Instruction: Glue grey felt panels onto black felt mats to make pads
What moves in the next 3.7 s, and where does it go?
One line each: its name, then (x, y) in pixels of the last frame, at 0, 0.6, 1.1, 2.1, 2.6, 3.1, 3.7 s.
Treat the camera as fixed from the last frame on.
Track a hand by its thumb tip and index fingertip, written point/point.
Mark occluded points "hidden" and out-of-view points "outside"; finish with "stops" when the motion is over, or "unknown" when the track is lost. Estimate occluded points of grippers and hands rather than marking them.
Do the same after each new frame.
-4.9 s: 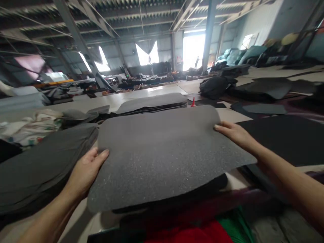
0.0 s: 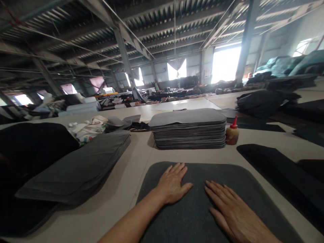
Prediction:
grey felt panel: (197, 209) (197, 209) (199, 208) hidden hidden (183, 99) (181, 110)
left hand: (193, 186)/(188, 168) (172, 169)/(168, 158) (164, 189)/(164, 172) unknown
right hand: (211, 210)/(203, 190) (243, 207)/(250, 186) (230, 180)/(229, 165) unknown

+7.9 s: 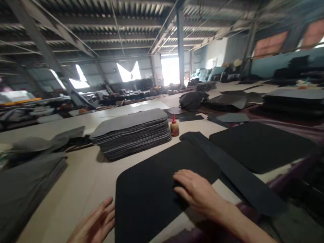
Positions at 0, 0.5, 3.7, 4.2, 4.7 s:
black felt mat: (159, 186) (151, 193) (153, 196) stops
glue bottle with red nozzle: (175, 128) (175, 128) hidden hidden (146, 181)
left hand: (108, 205)/(111, 199) (103, 209)/(95, 197) unknown
right hand: (175, 194)/(171, 186) (174, 213)/(170, 206) unknown

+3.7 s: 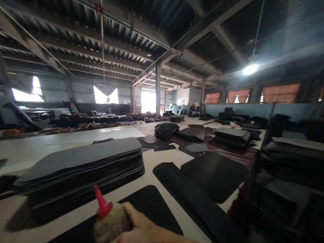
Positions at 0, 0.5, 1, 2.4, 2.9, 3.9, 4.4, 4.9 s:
glue bottle with red nozzle: hidden hidden outside outside outside (71, 218) (130, 188) (160, 178)

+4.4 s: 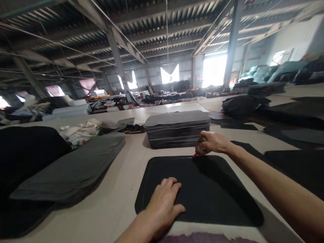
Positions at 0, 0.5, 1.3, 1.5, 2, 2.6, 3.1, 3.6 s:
glue bottle with red nozzle: (201, 146) (234, 149) (266, 175) (279, 187) (253, 164) (278, 188) (323, 236) (258, 213)
left hand: (184, 211)/(181, 185) (182, 208)/(173, 171) (174, 194)/(172, 169) (174, 194)/(172, 169) (174, 194)/(172, 169) (174, 193)/(171, 169) (175, 193)/(171, 169) (170, 175)/(169, 170)
right hand: (202, 143)/(201, 140) (233, 146)/(234, 143) (269, 172)/(264, 167) (283, 183)/(274, 176) (254, 161)/(254, 157) (280, 183)/(277, 176) (319, 233)/(309, 213) (250, 207)/(246, 194)

